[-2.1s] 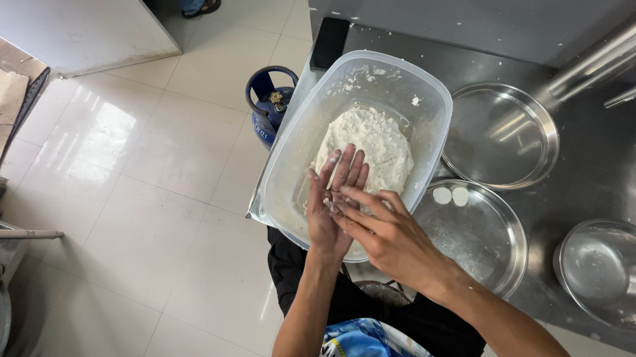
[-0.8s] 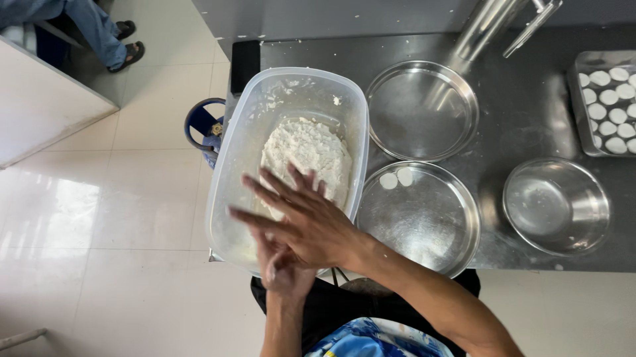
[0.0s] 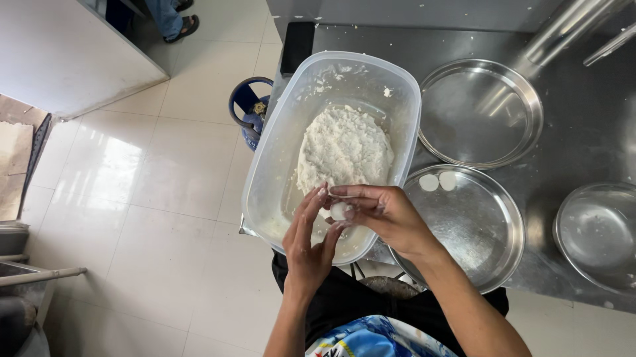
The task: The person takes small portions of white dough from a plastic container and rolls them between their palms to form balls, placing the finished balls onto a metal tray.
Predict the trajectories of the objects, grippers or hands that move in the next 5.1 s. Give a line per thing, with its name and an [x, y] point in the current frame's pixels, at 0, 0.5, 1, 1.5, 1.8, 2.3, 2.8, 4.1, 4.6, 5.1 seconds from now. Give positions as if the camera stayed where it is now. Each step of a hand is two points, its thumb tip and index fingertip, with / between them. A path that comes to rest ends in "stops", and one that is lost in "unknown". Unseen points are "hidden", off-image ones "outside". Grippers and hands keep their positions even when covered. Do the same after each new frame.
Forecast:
small white dough disc: [340, 211] [336, 208] [333, 210] [342, 205] [345, 198] [337, 200] [347, 202] [464, 183] [461, 189] [461, 189]
left hand: [343, 222]/[323, 189] [342, 217]/[331, 196] [331, 210]/[330, 197] [325, 206]/[330, 190] [340, 210]/[330, 192] [335, 207]/[321, 188] [340, 210]/[328, 189] [441, 242]/[432, 218] [433, 246]/[425, 223] [402, 197]/[457, 198]
right hand: [344, 216]/[334, 193] [339, 212]/[332, 180] [357, 194]/[338, 180] [345, 208]/[344, 178] [346, 205]/[349, 173] [348, 209]/[354, 174] [351, 212]/[359, 171] [467, 187]/[475, 176] [492, 201]/[503, 186] [586, 227]/[602, 206]

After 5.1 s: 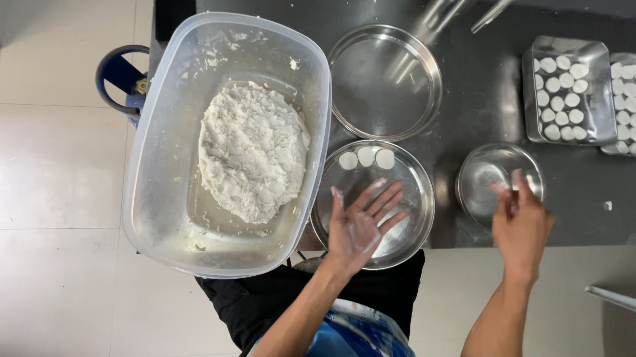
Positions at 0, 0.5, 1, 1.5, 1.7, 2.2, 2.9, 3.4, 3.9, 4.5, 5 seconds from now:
small white dough disc: hidden hidden hidden hidden hidden hidden hidden hidden hidden [233, 225] [221, 240]
left hand: [332, 188]/[387, 180] [333, 242]/[373, 166] [415, 286]/[391, 208] [255, 243]/[250, 237] [220, 228]/[205, 239] [217, 222]/[208, 219] [216, 221]/[204, 214] [215, 220]/[204, 214] [219, 221]/[200, 212] [207, 195]/[237, 177] [158, 227]/[206, 180]
right hand: [497, 191]/[509, 170] [504, 223]/[454, 164] [466, 192]/[417, 137] [285, 187]/[274, 163] [260, 197]/[234, 179] [241, 174]/[224, 172] [233, 183]/[229, 163] [253, 176]/[235, 172] [253, 166]/[250, 166] [249, 232]/[237, 227] [273, 177]/[256, 145]

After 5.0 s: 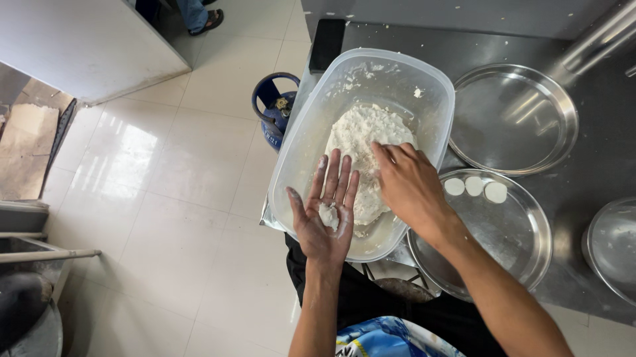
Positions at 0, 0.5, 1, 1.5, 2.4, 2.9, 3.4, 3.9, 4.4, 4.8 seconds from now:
small white dough disc: [329, 215] hidden hidden hidden [416, 211] [451, 223] [492, 247] [499, 253] [497, 239] [511, 236]
left hand: [286, 190]/[326, 162] [303, 200]/[362, 155] [293, 196]/[334, 153] [290, 210]/[342, 165] [412, 240]/[399, 198] [441, 244]/[439, 218] [482, 253]/[477, 240] [482, 254]/[481, 249] [484, 251]/[480, 232] [490, 247]/[482, 226]
right hand: [378, 173]/[371, 141] [323, 297]/[283, 220] [328, 258]/[296, 193] [313, 301]/[273, 234] [404, 220]/[400, 187] [507, 233]/[447, 209] [549, 267]/[492, 232] [482, 269]/[494, 237] [498, 254]/[504, 230] [494, 259]/[520, 228]

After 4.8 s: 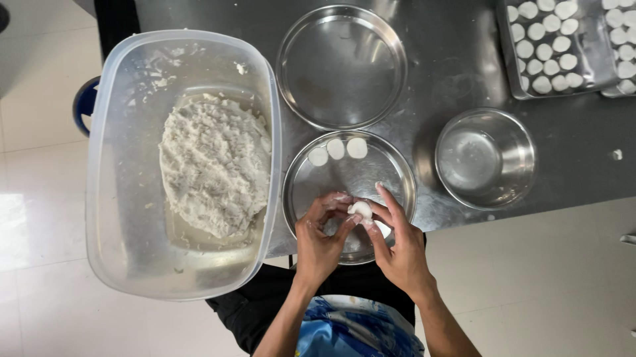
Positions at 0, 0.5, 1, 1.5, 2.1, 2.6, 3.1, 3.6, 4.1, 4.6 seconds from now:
small white dough disc: [361, 210] [363, 210] [358, 214] [363, 204] [371, 185] [353, 172] stops
left hand: [358, 216]/[347, 196] [358, 218]/[354, 200] [362, 212]/[355, 189] [369, 210]/[357, 178] [367, 200]/[348, 165] [345, 221]/[331, 192] [337, 233]/[324, 203] [214, 306]/[200, 276] [281, 182]/[342, 153] [206, 225]/[265, 142]
right hand: [368, 223]/[381, 185] [372, 217]/[388, 180] [368, 220]/[381, 182] [375, 209]/[386, 176] [380, 184]/[388, 161] [379, 178]/[381, 156] [375, 179]/[378, 159] [481, 138]/[488, 118] [458, 167]/[458, 144] [347, 246]/[344, 166]

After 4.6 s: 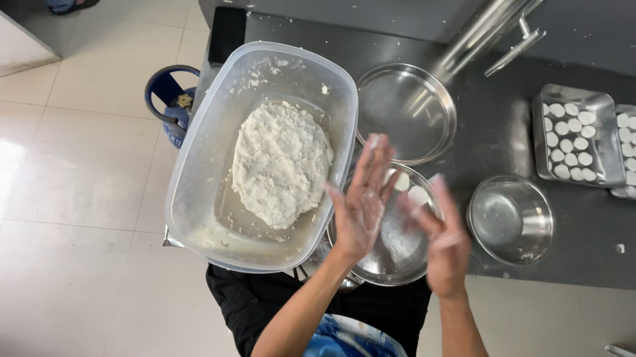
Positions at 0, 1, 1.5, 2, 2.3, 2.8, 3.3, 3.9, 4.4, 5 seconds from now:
small white dough ball: hidden hidden hidden hidden hidden hidden [300, 151] [268, 187] [254, 200] hidden
left hand: [320, 183]/[373, 137] [261, 166]/[236, 139] [272, 177]/[242, 150] [269, 181]/[241, 153] [269, 181]/[240, 153] [256, 173]/[228, 142] [254, 173]/[248, 143] [240, 156]/[257, 144] [221, 178]/[232, 135] [231, 179]/[272, 139]
right hand: [434, 228]/[433, 171] [304, 153]/[274, 131] [304, 147]/[281, 138] [310, 159]/[295, 146] [311, 156]/[308, 158] [317, 149]/[310, 141] [296, 161]/[295, 147] [286, 195]/[285, 187] [255, 208]/[254, 130] [235, 256]/[203, 172]

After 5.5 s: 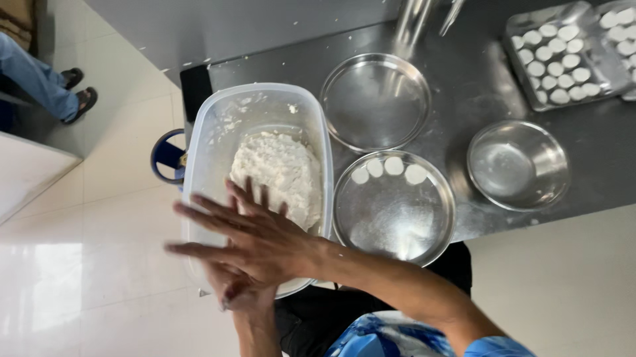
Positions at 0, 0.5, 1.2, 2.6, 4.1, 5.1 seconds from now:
small white dough ball: hidden hidden [278, 233] [266, 228] [258, 243] [274, 232]
left hand: [193, 262]/[225, 191] [205, 253]/[231, 203] [280, 242]/[262, 223] [268, 233]/[261, 217] [203, 228]/[244, 181] [237, 226]/[270, 217]
right hand: [224, 320]/[166, 261] [245, 333]/[189, 304] [281, 237]/[265, 212] [281, 237]/[265, 217] [254, 255]/[241, 202] [254, 230]/[220, 182]

